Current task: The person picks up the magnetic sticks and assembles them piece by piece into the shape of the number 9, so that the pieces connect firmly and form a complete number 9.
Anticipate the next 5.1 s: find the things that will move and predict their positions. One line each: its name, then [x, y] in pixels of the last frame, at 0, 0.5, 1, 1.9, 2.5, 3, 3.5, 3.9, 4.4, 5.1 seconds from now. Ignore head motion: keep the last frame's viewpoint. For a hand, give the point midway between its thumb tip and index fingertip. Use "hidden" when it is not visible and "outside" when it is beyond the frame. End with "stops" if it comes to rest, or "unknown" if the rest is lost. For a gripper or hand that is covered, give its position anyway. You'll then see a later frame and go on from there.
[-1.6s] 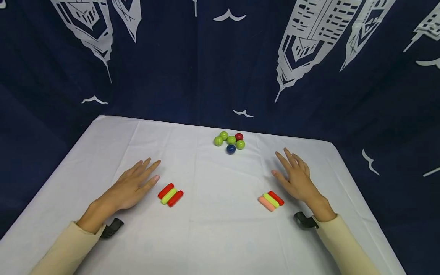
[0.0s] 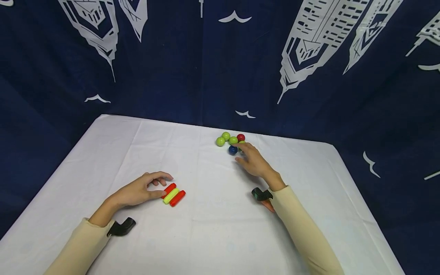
blue magnetic ball: [233, 150] [232, 152] [233, 155] [240, 172] [243, 181] [242, 178] stops
red magnetic stick: [169, 189] [169, 189] [169, 189] [169, 189] [169, 190] [169, 188] [171, 188] [170, 186] [182, 175] [228, 170]
left hand: [174, 188] [173, 188] [173, 188] [173, 190] [173, 191] [172, 189] [174, 190] [173, 188] [185, 178] [229, 171]
right hand: [239, 151] [236, 153] [235, 156] [241, 172] [244, 183] [242, 179] stops

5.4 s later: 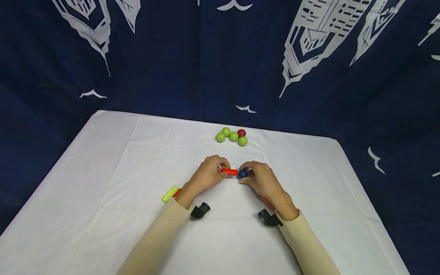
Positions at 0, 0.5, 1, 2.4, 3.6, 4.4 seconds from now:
left hand: [233, 172] [233, 172] [233, 171] [223, 134] [227, 136] [226, 140]

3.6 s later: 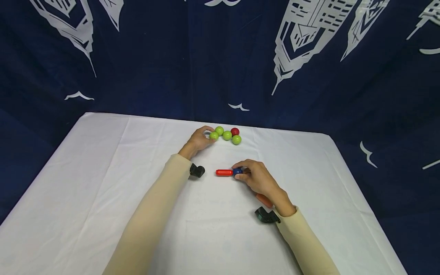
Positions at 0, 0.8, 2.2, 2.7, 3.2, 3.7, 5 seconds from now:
green magnetic ball: [214, 136] [214, 141] [208, 173] stops
left hand: [220, 135] [219, 140] [214, 174] [217, 173] [218, 173] [206, 172] [174, 193]

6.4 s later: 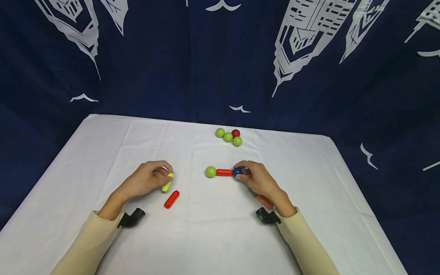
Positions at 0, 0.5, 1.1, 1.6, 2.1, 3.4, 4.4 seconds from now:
yellow magnetic stick: [168, 183] [186, 183] [207, 185] stops
left hand: [176, 179] [194, 175] [215, 173] stops
right hand: [239, 173] [239, 172] [239, 172] [239, 172] [239, 170] [246, 139] [241, 148]

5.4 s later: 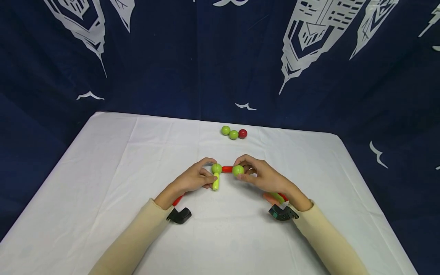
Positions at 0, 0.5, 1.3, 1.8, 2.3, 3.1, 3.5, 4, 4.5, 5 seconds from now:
green magnetic ball: [239, 171] [228, 191] [220, 197] [219, 197] [218, 196] [216, 196] stops
red magnetic stick: [283, 196] [283, 196] [283, 196] [283, 196] [283, 196] [283, 195] [282, 195] [281, 187] [274, 179] [261, 179]
left hand: [222, 171] [222, 172] [222, 171] [222, 171] [222, 171] [223, 170] [227, 182] stops
right hand: [240, 172] [230, 193] [221, 199] [221, 198] [219, 198] [260, 183] [280, 185] [283, 185] [273, 179] [260, 178]

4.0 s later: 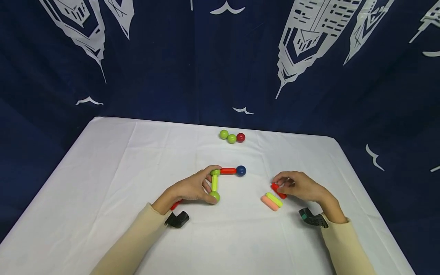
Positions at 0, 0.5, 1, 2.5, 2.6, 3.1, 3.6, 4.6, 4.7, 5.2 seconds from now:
red magnetic stick: [278, 190] [272, 182] [258, 182] [229, 198] stops
red magnetic ball: [241, 137] [241, 137] [241, 137] [241, 137] [241, 137] [241, 137] [241, 137] [241, 139] [241, 139] [252, 148]
left hand: [224, 185] [224, 185] [224, 184] [224, 197] [224, 198] stops
right hand: [281, 188] [271, 182] [258, 181] [232, 198] [232, 198] [235, 193] [250, 151] [245, 139] [246, 140] [254, 147]

